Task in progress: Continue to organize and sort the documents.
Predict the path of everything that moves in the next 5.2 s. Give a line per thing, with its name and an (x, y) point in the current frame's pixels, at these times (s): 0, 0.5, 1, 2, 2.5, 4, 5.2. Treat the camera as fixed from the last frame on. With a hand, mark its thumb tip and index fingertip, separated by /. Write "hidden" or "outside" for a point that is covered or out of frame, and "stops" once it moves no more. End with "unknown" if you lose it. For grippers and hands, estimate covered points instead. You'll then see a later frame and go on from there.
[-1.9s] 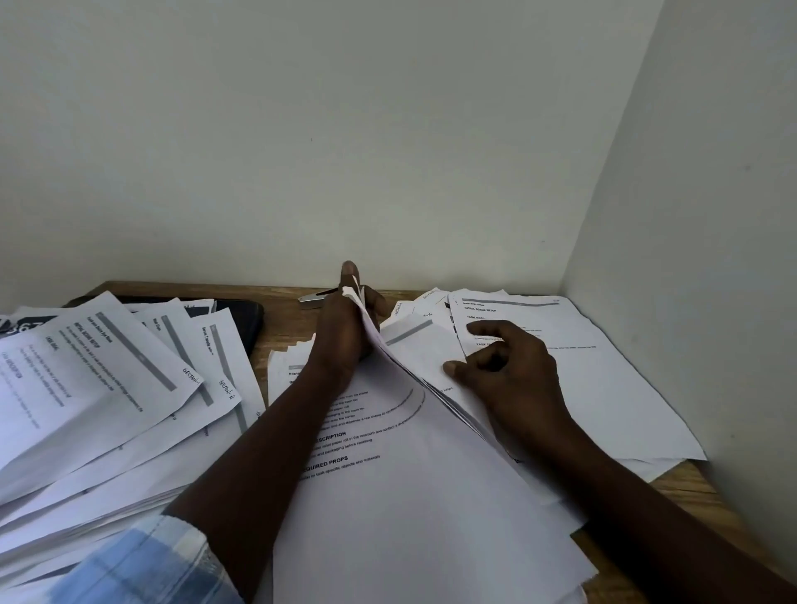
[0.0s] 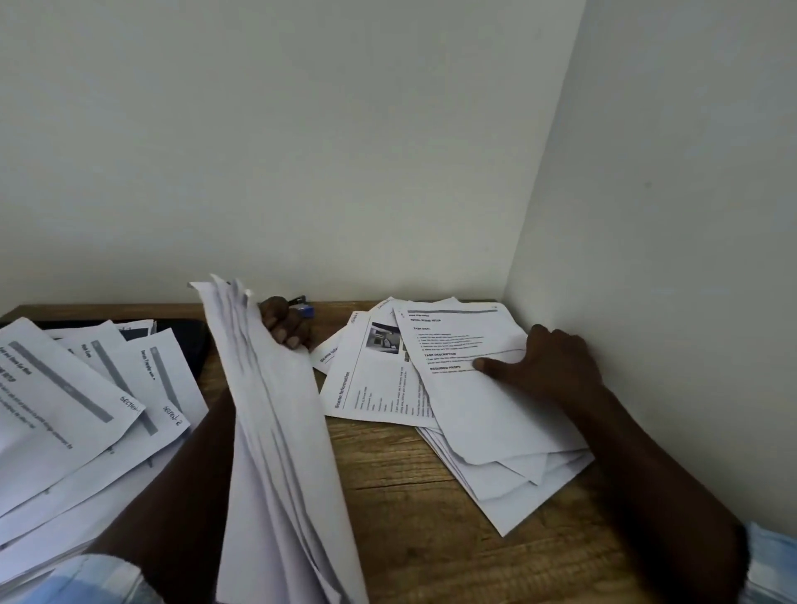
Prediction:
stack of printed task sheets: hidden hidden (378, 461) (475, 283) (472, 340) (422, 405) (447, 263)
information sheet with photos: (374, 374) (374, 374) (361, 359) (323, 317) (306, 269) (232, 356) (171, 387)
right hand: (472, 360)/(533, 349) (465, 369)/(522, 339) (474, 357)/(464, 331) (552, 238)/(554, 215) (531, 297)/(524, 272) (452, 357)/(463, 342) (503, 294)/(511, 283)

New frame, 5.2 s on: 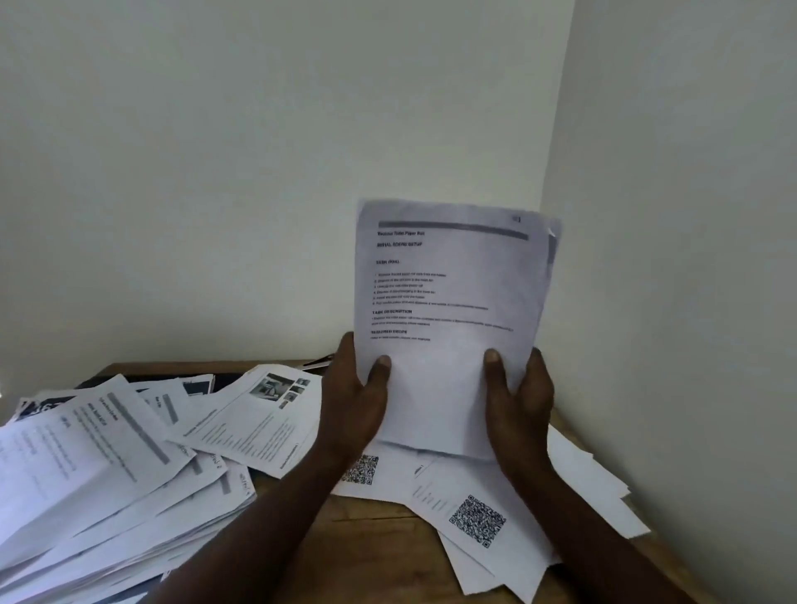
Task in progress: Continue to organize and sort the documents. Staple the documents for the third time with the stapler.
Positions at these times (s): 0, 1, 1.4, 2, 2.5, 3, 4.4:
stack of printed task sheets: (446, 324) (432, 336) (426, 347) (418, 402) (389, 463) (392, 475) (369, 461)
small blue and silver stapler: (319, 364) (319, 364) (319, 364) (319, 364) (319, 364) (319, 364) (393, 311)
left hand: (383, 355)/(374, 334) (334, 324)/(332, 314) (334, 360)/(329, 371) (316, 384)/(322, 382) (321, 427)/(301, 390) (426, 375)/(429, 379) (385, 316)/(385, 315)
right hand: (492, 349)/(501, 339) (512, 341)/(535, 318) (526, 369)/(526, 361) (494, 348)/(493, 360) (470, 387)/(462, 377) (467, 379)/(463, 359) (464, 375)/(455, 364)

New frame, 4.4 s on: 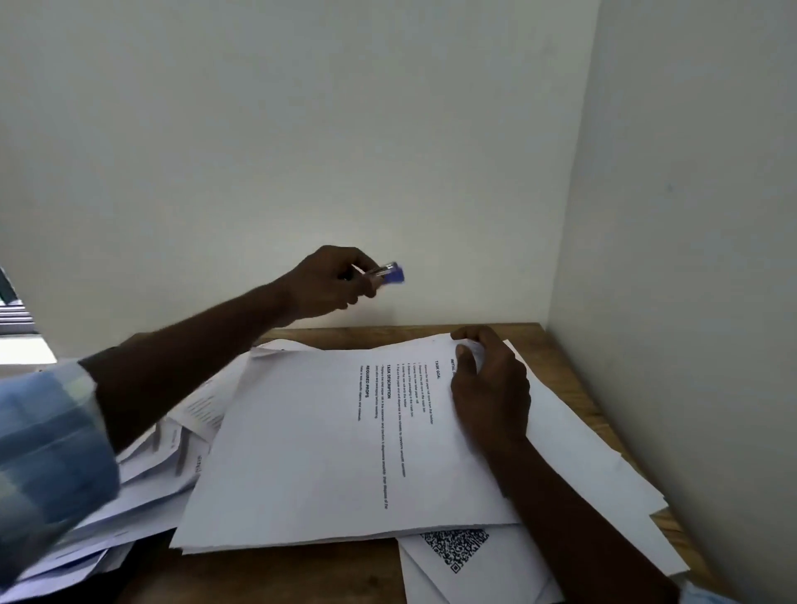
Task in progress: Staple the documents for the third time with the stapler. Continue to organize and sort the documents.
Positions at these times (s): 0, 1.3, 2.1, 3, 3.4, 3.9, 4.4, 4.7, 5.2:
stack of printed task sheets: (355, 442) (343, 458) (340, 473) (262, 458) outside outside outside outside outside
information sheet with photos: (212, 401) (212, 401) (212, 401) (212, 401) (212, 401) (276, 389) (247, 392) stops
small blue and silver stapler: (377, 275) (415, 314) (376, 334) (356, 336) (346, 338) stops
bundle of sheets with handwritten labels: (137, 479) (137, 479) (137, 479) (137, 479) (137, 479) (137, 479) (129, 404) (110, 404) (102, 392)
paper pile with dark numbered header: hidden hidden hidden hidden hidden (139, 550) (139, 550) (139, 550) (66, 375)
left hand: (377, 281)/(378, 280) (413, 315)/(421, 313) (377, 340)/(374, 330) (243, 307)/(258, 298) outside outside/(7, 440) outside/(3, 448) outside/(7, 441) (3, 452)/(1, 445)
right hand: (469, 348)/(459, 336) (418, 336)/(437, 319) (424, 342)/(428, 343) (330, 296)/(355, 253) (177, 429)/(172, 384) (254, 415)/(262, 389) (153, 424)/(221, 385) (140, 420)/(184, 394) (136, 425)/(158, 399)

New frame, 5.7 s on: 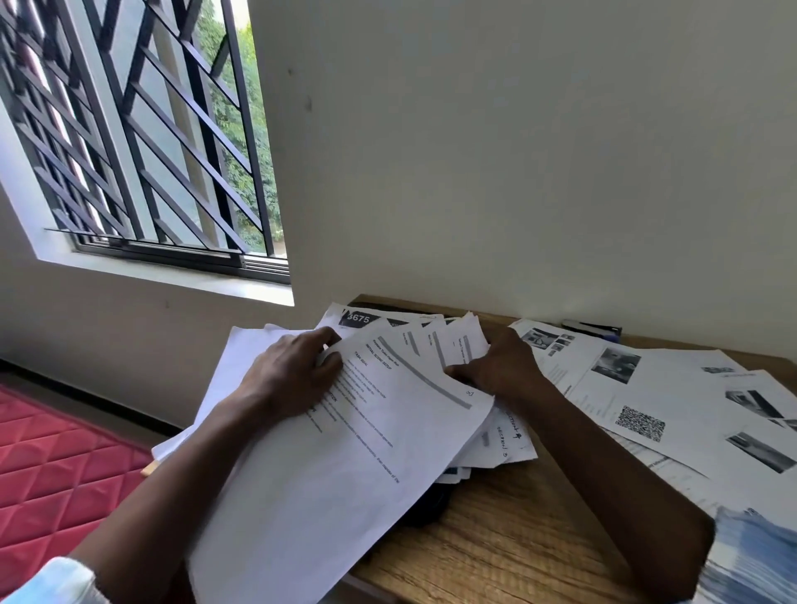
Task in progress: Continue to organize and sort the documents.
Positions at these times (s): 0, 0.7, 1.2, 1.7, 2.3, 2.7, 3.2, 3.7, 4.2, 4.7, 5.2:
stack of printed task sheets: (336, 461) (337, 441) (380, 440) (392, 451) (401, 458) (399, 441) (400, 402) (383, 397) (383, 399) (491, 353) (491, 353)
bundle of sheets with handwritten labels: (442, 346) (561, 313) (580, 293) (575, 270) (546, 296) (545, 297) (547, 295) (545, 296) (536, 298) (509, 305) (620, 317)
paper pile with dark numbered header: (367, 320) (367, 320) (367, 320) (367, 320) (448, 432) (442, 414) (434, 398) (425, 407) (428, 411) (434, 306) (434, 306)
left hand: (332, 351)/(339, 350) (313, 313)/(316, 322) (329, 350)/(324, 325) (471, 367)/(427, 331) (488, 386)/(451, 340) (466, 358)/(446, 329) (426, 300)/(402, 300) (348, 299)/(337, 299) (337, 314)/(337, 300) (404, 268)/(391, 260) (505, 310)/(462, 215)
right hand: (442, 368)/(453, 342) (625, 344)/(616, 339) (626, 355)/(627, 343) (622, 336)/(613, 321) (592, 358)/(594, 342) (590, 356)/(591, 340) (600, 350)/(593, 337) (601, 344)/(588, 334) (587, 352)/(589, 335) (592, 332)/(586, 319) (715, 304)/(693, 301)

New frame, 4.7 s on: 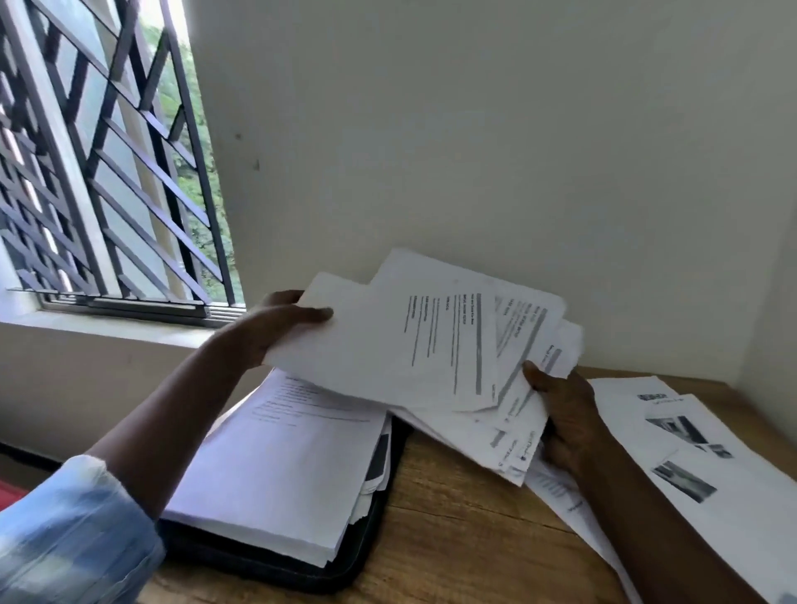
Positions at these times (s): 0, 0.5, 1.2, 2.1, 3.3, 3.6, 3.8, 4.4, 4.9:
bundle of sheets with handwritten labels: (430, 349) (505, 356) (542, 416) (523, 516) (540, 529) (538, 523) stops
left hand: (334, 316)/(328, 308) (433, 353)/(385, 264) (570, 345)/(562, 317) (589, 417)/(577, 381) (560, 431)/(560, 416) (530, 401)/(553, 410) (530, 395)/(561, 386) (567, 414)/(585, 358) (566, 410)/(563, 398)
right hand: (521, 369)/(519, 355) (619, 337)/(604, 334) (668, 366)/(645, 372) (615, 421)/(617, 395) (622, 423)/(640, 368) (634, 408)/(643, 382) (643, 398)/(650, 392) (641, 386)/(654, 398) (648, 379)/(622, 399)

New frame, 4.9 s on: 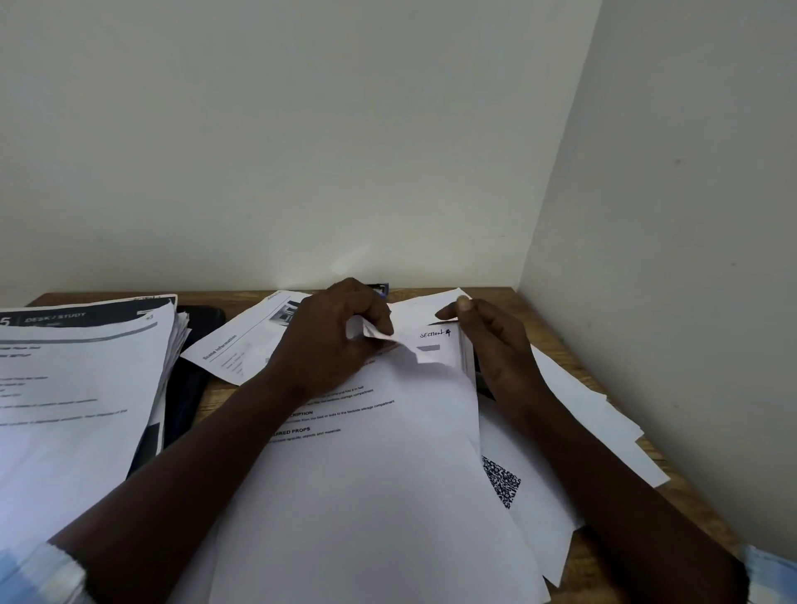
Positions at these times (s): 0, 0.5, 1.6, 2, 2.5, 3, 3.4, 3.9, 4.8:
bundle of sheets with handwritten labels: (361, 467) (351, 468) (361, 466) (351, 467) (351, 457) (352, 466) (343, 475) (345, 462) (344, 459)
left hand: (389, 340)/(384, 329) (367, 326)/(382, 323) (372, 336)/(391, 314) (347, 330)/(358, 326) (346, 326)/(366, 310) (356, 340)/(366, 338) (354, 345)/(361, 340) (364, 337)/(381, 331) (339, 321)/(359, 329)
right hand: (462, 296)/(440, 320) (449, 326)/(452, 315) (446, 310)/(441, 312) (432, 339)/(448, 352) (455, 325)/(457, 314) (455, 305)/(441, 307) (434, 363)/(446, 348) (439, 336)/(444, 336) (453, 331)/(461, 348)

